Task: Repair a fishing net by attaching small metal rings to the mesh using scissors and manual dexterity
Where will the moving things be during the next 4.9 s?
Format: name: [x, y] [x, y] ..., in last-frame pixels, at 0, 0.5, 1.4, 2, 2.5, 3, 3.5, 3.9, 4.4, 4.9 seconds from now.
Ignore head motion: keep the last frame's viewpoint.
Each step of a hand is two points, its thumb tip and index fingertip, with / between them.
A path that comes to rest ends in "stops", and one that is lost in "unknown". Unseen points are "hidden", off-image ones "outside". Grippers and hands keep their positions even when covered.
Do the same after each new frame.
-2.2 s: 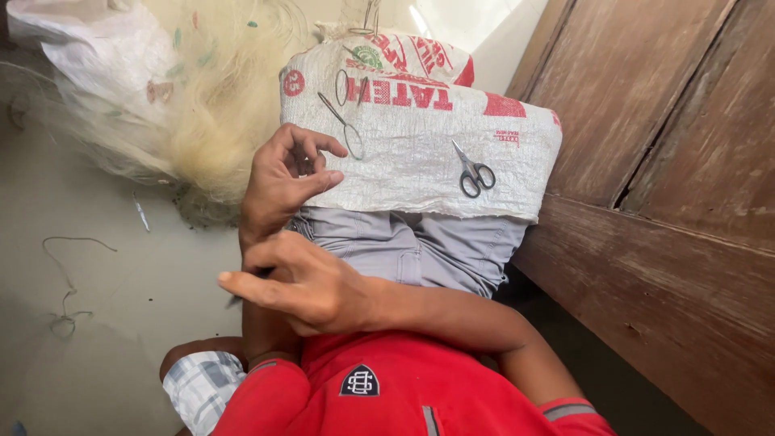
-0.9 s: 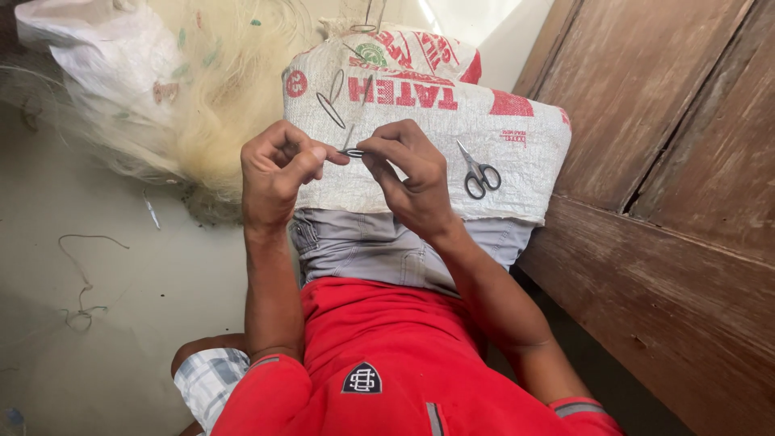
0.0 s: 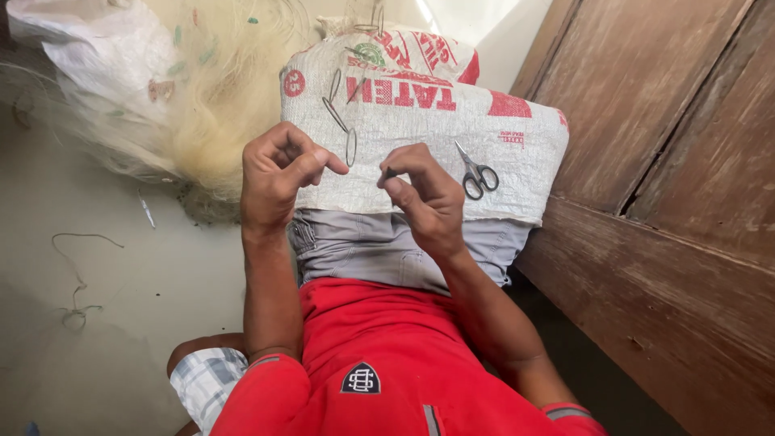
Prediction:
black netting needle: [387, 177] [387, 163] [367, 167] [356, 170] [360, 173] [361, 172] [364, 172] [363, 170] [357, 170] [341, 163]
left hand: [324, 156]/[311, 168] [330, 170]/[300, 165] [320, 158]/[286, 159] [330, 161]/[298, 168] [328, 161]/[299, 168] [329, 161]/[300, 166] [326, 159]/[297, 164] [326, 160]/[296, 167] [332, 163]/[302, 168] [339, 165]/[312, 168]
right hand: [387, 181]/[382, 174] [372, 167]/[371, 155] [336, 244]/[326, 237] [349, 165]/[340, 158] [350, 167]/[338, 159] [353, 160]/[348, 156] [355, 159]/[355, 159] [354, 158]/[352, 157] [361, 155]/[362, 144] [333, 168]/[341, 126]

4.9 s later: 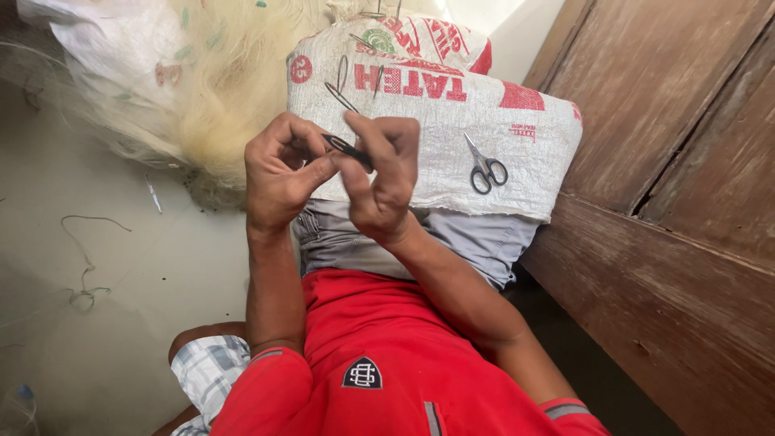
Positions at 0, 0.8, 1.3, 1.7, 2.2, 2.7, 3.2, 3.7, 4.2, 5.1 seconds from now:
black-handled scissors: [483, 165] [483, 165] [483, 165] [483, 165] [483, 165] [483, 165] [483, 165] [483, 165] [486, 158] [380, 157]
black netting needle: [348, 150] [370, 133] [380, 124] [373, 125] [366, 177] [370, 145] [440, 145] [490, 160] [450, 181] [450, 181]
translucent fishing net with metal rings: [344, 97] [326, 90] [338, 97] [337, 98] [347, 99] [332, 87] [339, 83] [376, 52] [367, 64] [367, 64]
left hand: [345, 152]/[317, 154] [313, 143]/[288, 142] [340, 149]/[308, 153] [342, 149]/[310, 154] [349, 149]/[313, 150] [319, 132]/[289, 138] [333, 132]/[316, 129] [362, 121]/[353, 109] [359, 122]/[354, 105] [362, 126]/[367, 98]
right hand: [339, 156]/[348, 111] [382, 130]/[372, 115] [361, 146]/[355, 150] [367, 151]/[360, 154] [353, 179]/[340, 179] [376, 156]/[362, 150] [485, 171]/[477, 146] [440, 164]/[442, 150] [485, 174]/[496, 156] [370, 163]/[381, 150]

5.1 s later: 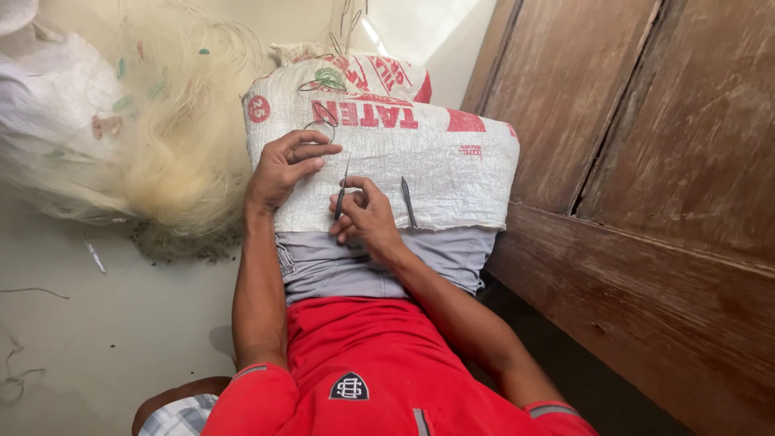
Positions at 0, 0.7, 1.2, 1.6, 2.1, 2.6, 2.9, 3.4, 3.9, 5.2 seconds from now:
black-handled scissors: [343, 190] [336, 182] [335, 181] [337, 180] [363, 189] stops
translucent fishing net with metal rings: [323, 109] [323, 109] [325, 111] [324, 111] [289, 98] [281, 98] [313, 108] [315, 135] [222, 119] [353, 73]
left hand: [324, 163]/[325, 138] [326, 163]/[329, 139] [325, 162]/[326, 138] [326, 164]/[328, 140] [266, 133]/[258, 133] [269, 135]/[257, 136] [299, 141]/[288, 135] [241, 185]/[237, 170] [38, 284]/[44, 238] [51, 160]/[82, 160]
right hand: [335, 196]/[343, 184] [329, 182]/[334, 174] [326, 179]/[333, 171] [328, 183]/[335, 174] [362, 201]/[376, 188] [358, 208]/[366, 187] [492, 410]/[499, 430] [385, 159]/[373, 167] [330, 61]/[289, 80] [549, 45]/[551, 32]

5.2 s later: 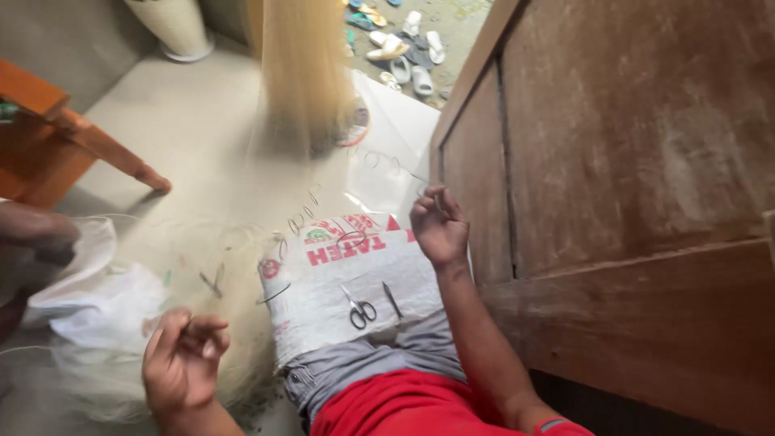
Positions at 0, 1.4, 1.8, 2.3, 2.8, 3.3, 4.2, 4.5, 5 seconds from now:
translucent fishing net with metal rings: [333, 236] [346, 256] [341, 273] [346, 273] [358, 273] [358, 267] [371, 261] [372, 258] [366, 248]
left hand: [171, 322]/[187, 318] [239, 297]/[248, 299] [218, 301]/[226, 300] [245, 305]/[251, 307] [263, 297]/[268, 295] [290, 282]/[291, 282] [285, 274]/[299, 270] [290, 274]/[298, 272] [273, 260]/[288, 248]
right hand: [448, 193]/[444, 187] [415, 269]/[411, 264] [425, 269]/[420, 261] [434, 281]/[430, 271] [472, 281]/[468, 271] [479, 270]/[477, 261] [478, 266]/[477, 258] stops

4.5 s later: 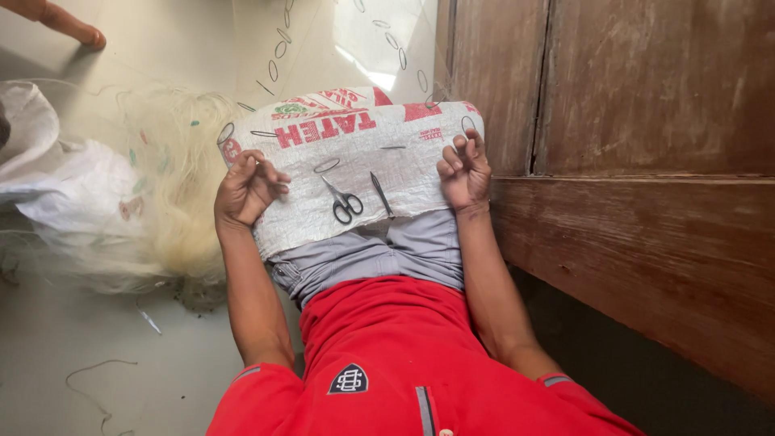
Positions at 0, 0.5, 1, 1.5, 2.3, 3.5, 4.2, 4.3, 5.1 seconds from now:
translucent fishing net with metal rings: [348, 137] [338, 124] [341, 120] [338, 127] [345, 124] [353, 123] [340, 114] stops
left hand: [249, 160]/[259, 156] [220, 144]/[239, 126] [217, 129]/[236, 138] [238, 157]/[253, 149] [237, 164]/[244, 175] [243, 154]/[260, 160] [202, 158]/[214, 163] [203, 158]/[215, 162] [209, 146]/[223, 144]
right hand: [474, 142]/[472, 130] [479, 138]/[478, 127] [485, 140]/[486, 129] [494, 137]/[494, 125] [488, 137]/[488, 126] [481, 139]/[479, 127] [466, 138]/[461, 127] [465, 137]/[460, 126] [457, 138]/[452, 127]

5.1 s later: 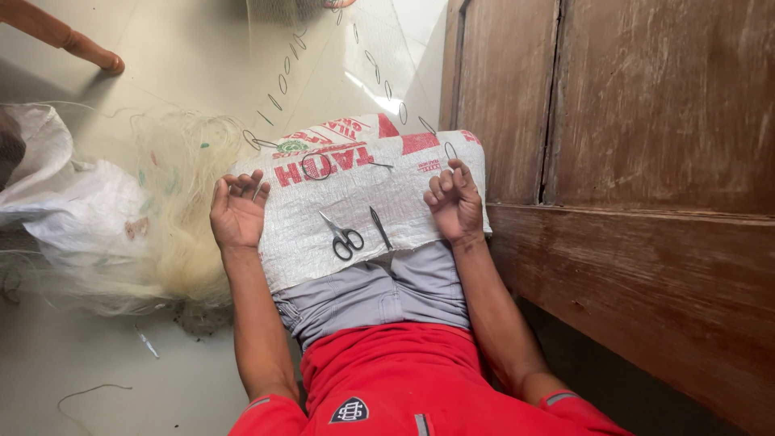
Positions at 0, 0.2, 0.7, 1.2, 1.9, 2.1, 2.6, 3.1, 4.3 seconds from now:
translucent fishing net with metal rings: [344, 148] [345, 144] [344, 154] [334, 158] [317, 167] [315, 174] [313, 182] [306, 187] [306, 159]
left hand: [218, 181]/[231, 179] [219, 180]/[231, 178] [254, 178]/[269, 177] [313, 166]/[335, 166] [281, 194]/[290, 179] [288, 197]/[288, 187] [291, 212]/[286, 207] [297, 225]/[289, 216] [273, 202]/[272, 194]
right hand: [459, 170]/[454, 160] [456, 170]/[451, 160] [425, 190]/[416, 180] [357, 201]/[347, 191] [352, 201]/[344, 193] [352, 203]/[345, 197] [354, 218]/[346, 211] [353, 223]/[345, 218] [343, 199]/[337, 196]

